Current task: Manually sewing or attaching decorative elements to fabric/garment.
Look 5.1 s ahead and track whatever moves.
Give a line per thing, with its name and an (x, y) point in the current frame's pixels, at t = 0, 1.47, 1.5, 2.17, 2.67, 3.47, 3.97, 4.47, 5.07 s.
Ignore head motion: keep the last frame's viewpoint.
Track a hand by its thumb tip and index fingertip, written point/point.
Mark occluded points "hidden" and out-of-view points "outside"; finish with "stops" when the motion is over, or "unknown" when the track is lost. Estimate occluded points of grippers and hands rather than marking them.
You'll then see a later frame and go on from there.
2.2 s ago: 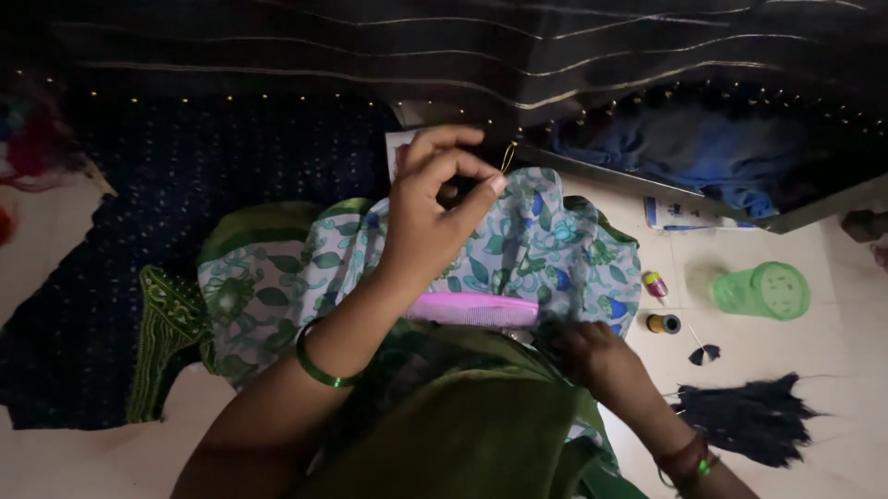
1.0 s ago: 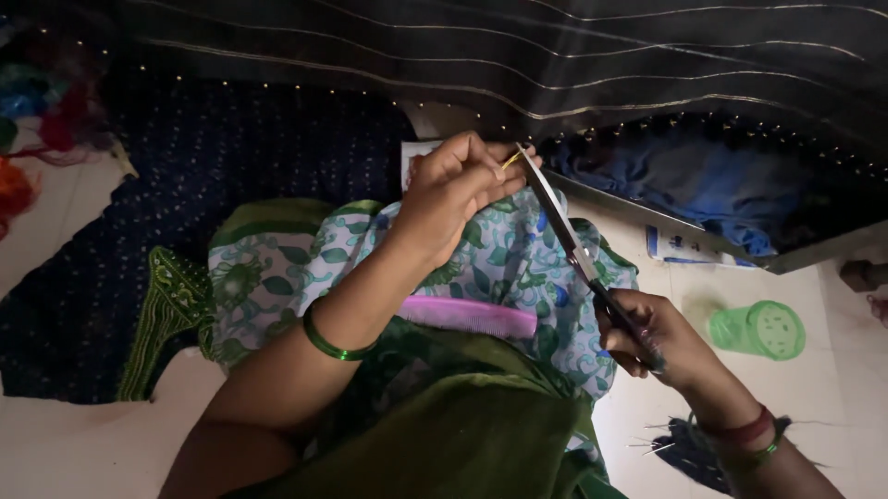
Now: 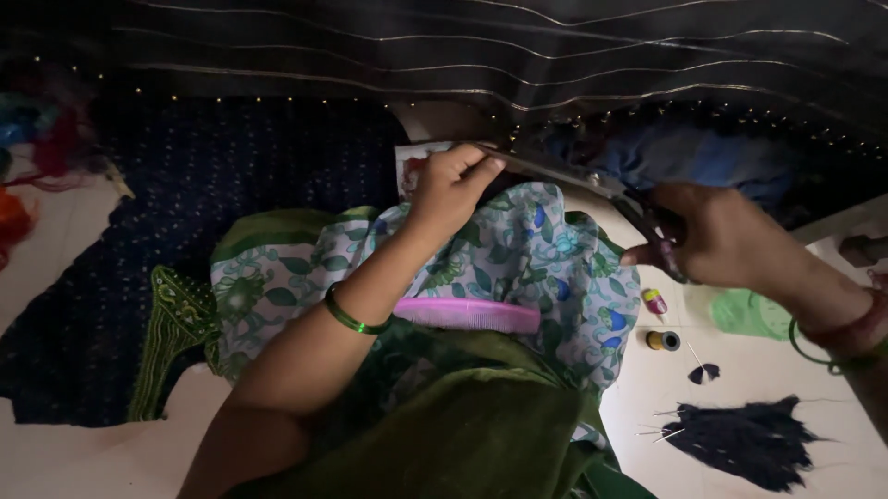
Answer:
black-handled scissors: (599, 184) (570, 358) stops
pink plastic comb: (469, 315) (469, 315) (469, 315) (469, 315) (469, 315) (469, 315) (469, 315) (469, 315) (469, 287)
dark tassel thread bundle: (508, 177) (460, 178) (452, 177) hidden hidden (531, 207) (528, 160) (529, 214) (470, 206)
black fabric with gold stripes: (499, 55) (469, 79) stops
left hand: (501, 159)/(503, 162) (448, 133)/(468, 135) (443, 133)/(462, 134) (434, 215)/(421, 210) (425, 240)/(413, 223) (481, 218)/(484, 196) (539, 204)/(542, 174) (519, 232)/(525, 196) (491, 182)/(495, 180)
right hand: (620, 261)/(668, 232) (507, 235)/(493, 225) (507, 225)/(494, 217) (560, 182)/(562, 172) (546, 184)/(548, 176) (551, 188)/(555, 183) (535, 189)/(536, 179) (549, 191)/(552, 184) (497, 292)/(487, 271)

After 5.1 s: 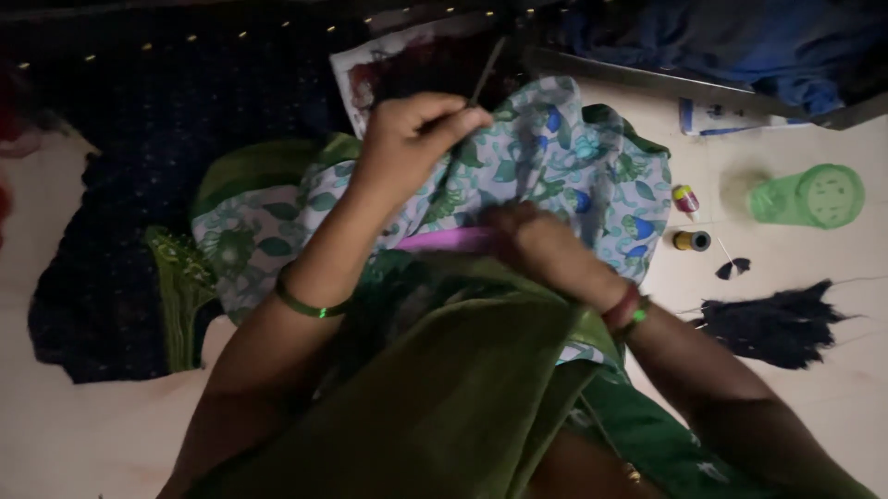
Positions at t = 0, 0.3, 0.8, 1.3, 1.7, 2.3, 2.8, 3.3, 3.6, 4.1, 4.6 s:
pink plastic comb: (465, 241) (459, 241) (720, 216) (691, 224) (653, 237) (587, 263) stops
dark tassel thread bundle: (455, 150) (456, 139) (657, 195) (629, 209) (625, 217) (598, 192) (504, 166) (528, 175) (550, 182) (541, 169) (536, 132)
thin metal needle: (488, 69) (473, 74) (688, 207) (680, 219) (673, 228) hidden hidden hidden hidden hidden hidden
black fabric with gold stripes: (416, 14) (416, 14) (416, 14) (416, 14) (416, 14) (416, 14) (416, 14) (416, 14) (416, 14) outside outside
left hand: (477, 118)/(482, 114) (470, 112)/(474, 112) (652, 214)/(654, 203) (600, 231)/(610, 230) (605, 233)/(612, 232) (577, 193)/(583, 179) (512, 187)/(512, 190) (509, 84)/(508, 71) (491, 77)/(499, 79) (510, 109)/(517, 110) (517, 132)/(524, 126)
right hand: (498, 239)/(485, 217) (515, 242)/(509, 224) (721, 265)/(727, 255) (693, 267)/(701, 252) (691, 266)/(696, 255) (615, 210)/(613, 180) (534, 144)/(533, 139) (558, 137)/(558, 131) (574, 138)/(573, 133) (548, 123)/(539, 98) (572, 115)/(547, 92)

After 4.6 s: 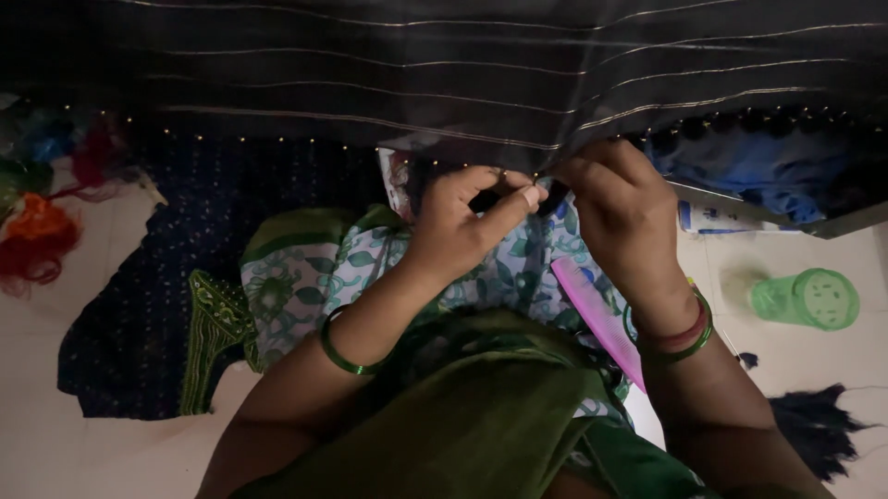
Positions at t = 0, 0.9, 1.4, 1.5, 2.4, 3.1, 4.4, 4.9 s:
dark tassel thread bundle: (551, 198) (548, 185) (546, 180) (548, 180) (519, 201) (529, 188) (566, 194) (521, 193)
black fabric with gold stripes: (506, 86) (501, 75) (504, 74) (506, 73) (507, 59) (513, 53) (528, 72) (519, 67)
left hand: (533, 197)/(540, 192) (533, 196)/(540, 190) (536, 195)/(543, 189) (537, 197)/(544, 190) (525, 157)/(549, 168) (541, 159)/(552, 180) (538, 197)/(540, 187) (516, 186)/(537, 195)
right hand: (584, 187)/(563, 166) (579, 177)/(562, 159) (580, 173)/(565, 160) (579, 172)/(564, 160) (576, 168)/(582, 159) (579, 145)/(589, 145) (688, 179)/(677, 171) (567, 199)/(556, 177)

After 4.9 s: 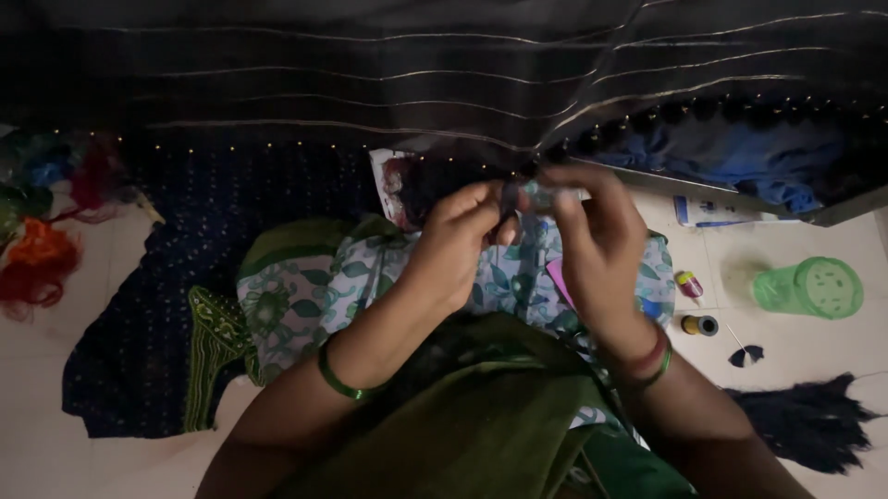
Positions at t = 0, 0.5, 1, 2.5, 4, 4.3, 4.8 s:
pink plastic comb: (563, 286) (569, 296) (572, 301) (574, 292) (473, 299) stops
dark tassel thread bundle: (509, 205) (507, 208) (505, 212) (490, 215) (509, 218) stops
black fabric with gold stripes: (499, 80) (494, 112) (497, 126) (476, 96) (476, 54) (471, 64) (477, 64)
left hand: (504, 199)/(526, 207) (524, 183)/(530, 185) (522, 184)/(537, 197) (510, 190)/(523, 205) (515, 202)/(519, 198) (510, 202)/(515, 197) (511, 199)/(512, 193)
right hand: (553, 212)/(542, 190) (535, 197)/(521, 209) (604, 331)/(585, 296) (545, 312)/(519, 303) outside outside outside

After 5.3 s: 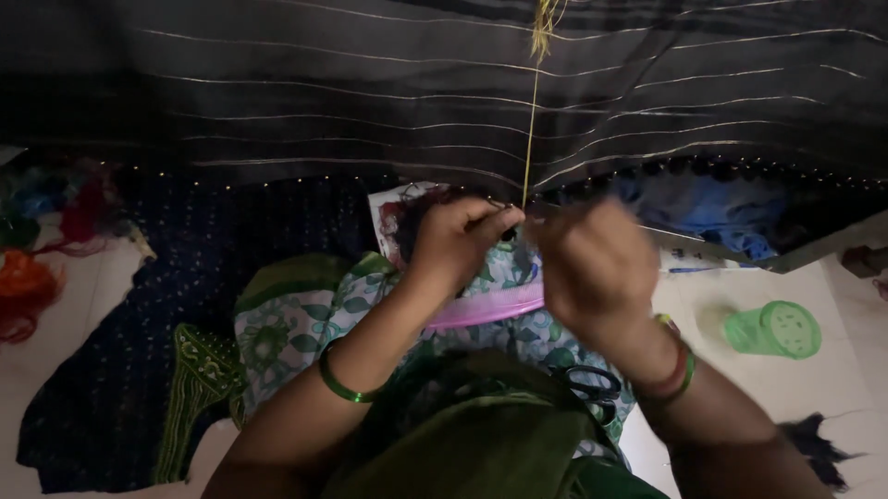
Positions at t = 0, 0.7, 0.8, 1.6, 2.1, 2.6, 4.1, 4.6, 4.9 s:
dark tassel thread bundle: (509, 233) (519, 236) (516, 241) (512, 240) (510, 237) (497, 249) (463, 227) (469, 216) (503, 210)
gold thread strand: (530, 146) (518, 188) hidden hidden hidden (530, 216) hidden hidden (518, 199)
black fabric with gold stripes: (493, 97) (473, 133) (471, 133) (466, 141) (459, 141) (466, 137) (485, 117) (488, 114) (493, 119)
left hand: (516, 214)/(518, 214) (511, 214)/(524, 216) (515, 219)/(527, 221) (506, 213)/(519, 219) (506, 212)/(519, 217) (509, 229)/(509, 231) (496, 223)/(498, 211) (499, 213)/(497, 204) (494, 218)/(498, 206)
right hand: (552, 226)/(540, 227) (605, 264)/(608, 265) (537, 273)/(540, 269) (561, 284)/(554, 252) (508, 286)/(517, 230) (560, 210)/(550, 203) (530, 235)/(508, 229) (507, 194)/(506, 173) (544, 231)/(532, 219)

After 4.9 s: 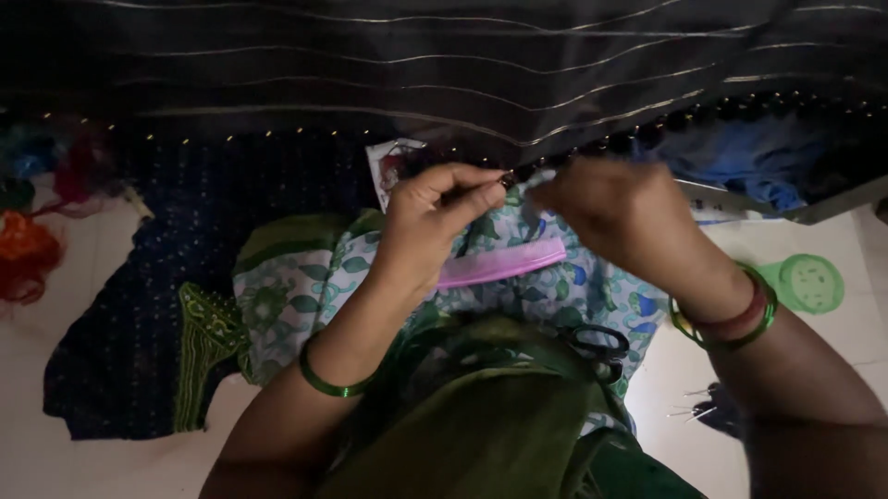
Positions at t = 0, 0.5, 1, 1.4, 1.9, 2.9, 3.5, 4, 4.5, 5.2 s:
dark tassel thread bundle: (505, 182) (503, 179) (502, 176) (494, 193) (500, 187) hidden (483, 194) (514, 185) (509, 199) (501, 192)
gold thread strand: (522, 169) (513, 168) (505, 166) (505, 185) (503, 170) (503, 158) (526, 184) (515, 179) (518, 189) (507, 179)
black fabric with gold stripes: (493, 75) (473, 60) (500, 74) (502, 80) (495, 82) (497, 81) (499, 86) (506, 86) (500, 84) (490, 79)
left hand: (494, 191)/(499, 177) (486, 180)/(481, 180) (498, 187)/(489, 176) (484, 164)/(484, 168) (496, 182)/(486, 179) (501, 190)/(499, 187) (512, 197)/(508, 194) (503, 216)/(503, 212) (490, 198)/(520, 161) (485, 169)/(477, 176)
right hand: (551, 205)/(537, 192) (487, 149)/(484, 136) (518, 169)/(511, 169) (520, 172)/(514, 172) (516, 178)/(514, 175) (528, 195)/(503, 176) (549, 182)/(553, 171) (535, 151)/(539, 148) (525, 206)/(526, 199) (556, 196)/(525, 183)

